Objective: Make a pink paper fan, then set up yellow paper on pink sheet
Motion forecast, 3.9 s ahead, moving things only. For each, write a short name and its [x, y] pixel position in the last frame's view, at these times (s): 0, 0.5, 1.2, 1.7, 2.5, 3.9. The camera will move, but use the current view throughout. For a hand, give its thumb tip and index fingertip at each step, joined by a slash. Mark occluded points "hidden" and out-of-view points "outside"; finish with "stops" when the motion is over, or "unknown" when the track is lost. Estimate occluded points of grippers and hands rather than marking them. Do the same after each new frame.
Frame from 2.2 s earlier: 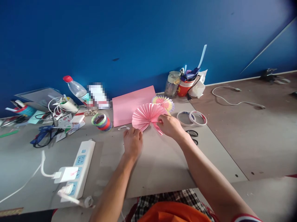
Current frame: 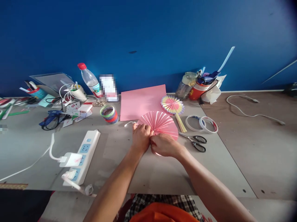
right hand: [154, 145]/[153, 145] [163, 129]/[159, 133] [161, 131]/[155, 133] [158, 131]/[151, 131] [161, 128]/[153, 128] [177, 112]/[176, 106]

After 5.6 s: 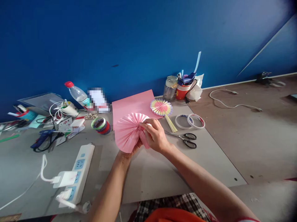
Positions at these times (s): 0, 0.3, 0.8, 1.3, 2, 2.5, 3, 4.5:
pink pleated paper fan: [133, 130] [137, 135] [139, 138] [140, 141] [142, 144] [143, 144] [143, 144] [143, 139]
left hand: [134, 127]/[139, 124] [142, 134]/[146, 131] [142, 137]/[143, 133] [152, 175]/[155, 174] [148, 169]/[145, 156] [143, 174]/[143, 167] [148, 174]/[150, 169] [144, 157]/[142, 146]
right hand: [147, 131]/[137, 125] [148, 130]/[140, 128] [150, 132]/[142, 134] unknown

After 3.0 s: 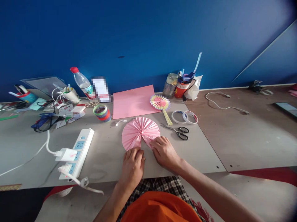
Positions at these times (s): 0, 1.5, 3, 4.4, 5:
pink pleated paper fan: [141, 132] [141, 128] [148, 114] [148, 112] [145, 106]
left hand: [143, 157]/[145, 153] [140, 143]/[140, 134] [135, 117]/[133, 115] [140, 119]/[140, 118] [128, 116]/[136, 112]
right hand: [154, 147]/[151, 147] [146, 137]/[145, 136] [161, 115]/[156, 114] [163, 112]/[161, 110] [159, 114]/[161, 112]

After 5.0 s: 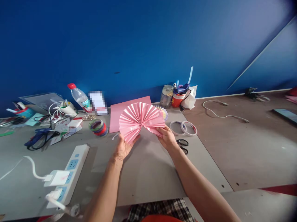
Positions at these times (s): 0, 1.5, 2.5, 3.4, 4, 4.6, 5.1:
pink pleated paper fan: [141, 121] [140, 123] [133, 126] [135, 130] [143, 131] [142, 133] [144, 134]
left hand: [123, 133]/[132, 127] [138, 135]/[138, 135] [132, 132]/[134, 131] [137, 133]/[136, 133] [145, 137]/[145, 138] [147, 140]/[147, 140] [147, 141]/[148, 140]
right hand: [156, 128]/[158, 125] [148, 134]/[149, 136] [144, 139]/[146, 141] [145, 137]/[144, 135] [147, 136]/[144, 136] stops

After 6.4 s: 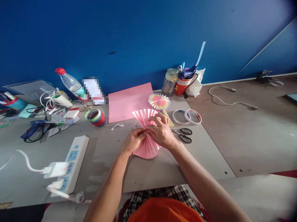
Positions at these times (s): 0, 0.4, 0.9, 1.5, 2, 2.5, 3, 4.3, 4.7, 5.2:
left hand: [148, 133]/[149, 136] [148, 134]/[150, 133] [143, 131]/[144, 130] [142, 135]/[144, 135] [143, 137]/[143, 139] [142, 134]/[143, 135] [141, 134]/[142, 134] [145, 141]/[143, 139] [145, 140]/[143, 140] [142, 140]/[142, 140]
right hand: [149, 129]/[147, 129] [149, 129]/[148, 131] [151, 129]/[150, 132] [152, 129]/[152, 131] [153, 129]/[152, 131] [153, 130]/[151, 131] [150, 135]/[148, 137] [157, 144]/[151, 143] [157, 142]/[151, 141] [154, 140]/[151, 140]

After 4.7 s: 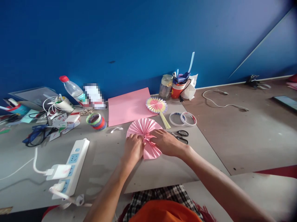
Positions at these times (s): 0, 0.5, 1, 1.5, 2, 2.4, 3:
right hand: [155, 143]/[149, 142] [152, 142]/[149, 141] [152, 139]/[147, 138] [159, 133]/[157, 128] [160, 132]/[158, 126] [160, 131]/[158, 124] [157, 132]/[161, 123]

